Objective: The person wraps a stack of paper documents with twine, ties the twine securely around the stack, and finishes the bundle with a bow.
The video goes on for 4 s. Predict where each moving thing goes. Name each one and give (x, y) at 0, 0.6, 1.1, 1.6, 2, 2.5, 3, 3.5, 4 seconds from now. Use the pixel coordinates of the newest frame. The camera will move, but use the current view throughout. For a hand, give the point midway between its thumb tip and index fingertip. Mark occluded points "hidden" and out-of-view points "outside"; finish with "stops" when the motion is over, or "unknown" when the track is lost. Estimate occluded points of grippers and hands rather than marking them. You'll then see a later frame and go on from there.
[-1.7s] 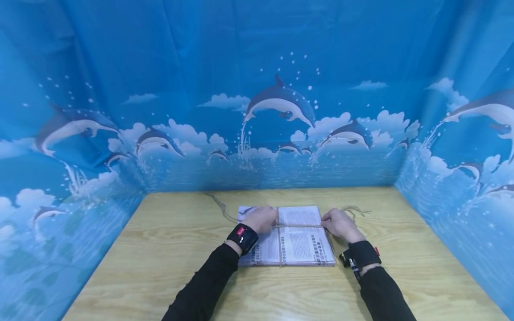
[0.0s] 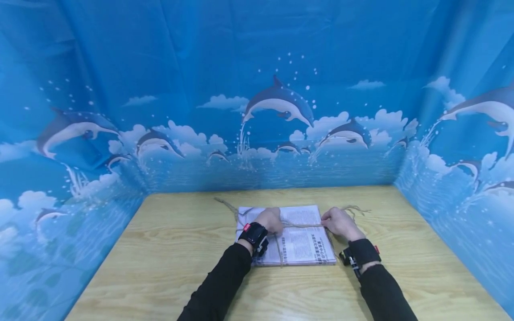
left hand: (275, 227) (282, 228) stops
right hand: (321, 222) (320, 221) (321, 220) (322, 216) (308, 219) (290, 236) (296, 240) (296, 232) (299, 229)

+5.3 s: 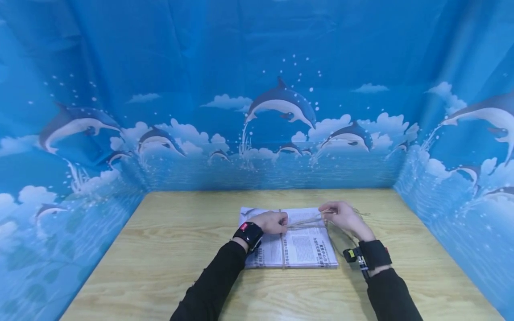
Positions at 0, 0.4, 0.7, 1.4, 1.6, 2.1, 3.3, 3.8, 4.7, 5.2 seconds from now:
left hand: (285, 229) (291, 228) (290, 229) (268, 222) (255, 220) (224, 223) (247, 225) (248, 223) (241, 221) (242, 217)
right hand: (320, 214) (326, 231) (326, 233) (323, 224) (321, 223) (322, 228) (309, 236) (301, 236) (304, 232) (305, 252)

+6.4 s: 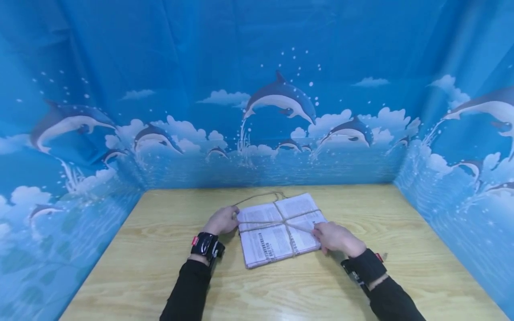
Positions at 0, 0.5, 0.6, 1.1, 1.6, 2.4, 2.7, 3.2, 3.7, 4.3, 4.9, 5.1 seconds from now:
left hand: (238, 218) (238, 221) (238, 223) (237, 235) (241, 250) (245, 226) (243, 227) (243, 221) (251, 222) (245, 227) (235, 231) (233, 227)
right hand: (314, 237) (319, 235) (320, 238) (315, 226) (314, 219) (314, 219) (310, 219) (314, 223) (310, 222) (310, 222) (313, 219) (312, 214)

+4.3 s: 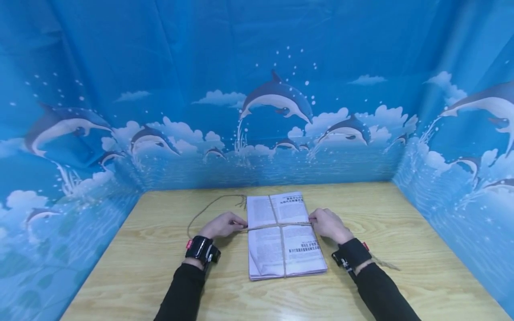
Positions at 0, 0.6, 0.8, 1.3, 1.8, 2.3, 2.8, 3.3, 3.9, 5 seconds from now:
left hand: (244, 227) (233, 231) (232, 227) (241, 201) (263, 195) (276, 203) (277, 207) (276, 208) (272, 209) (256, 197)
right hand: (308, 221) (311, 218) (310, 214) (301, 197) (286, 200) (276, 206) (278, 204) (279, 200) (278, 202) (299, 187)

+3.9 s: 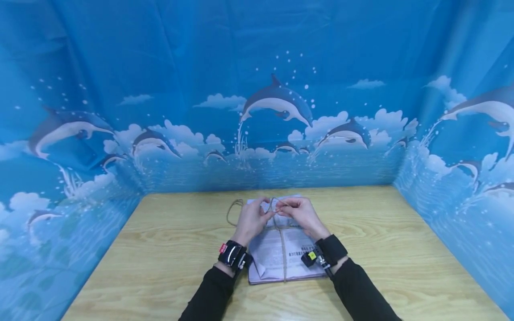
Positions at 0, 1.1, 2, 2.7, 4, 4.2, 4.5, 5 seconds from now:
left hand: (272, 212) (256, 200) (238, 224) (234, 231) (227, 233) (235, 229) (251, 228) (255, 228)
right hand: (278, 205) (299, 190) (335, 185) (364, 192) (361, 195) (348, 196) (308, 213) (307, 229)

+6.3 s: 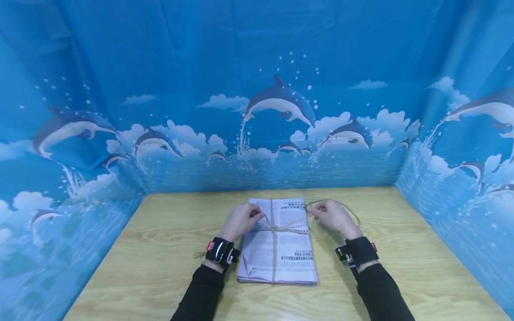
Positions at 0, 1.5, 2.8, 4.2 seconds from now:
right hand: (309, 212) (271, 179) (267, 215) (266, 214)

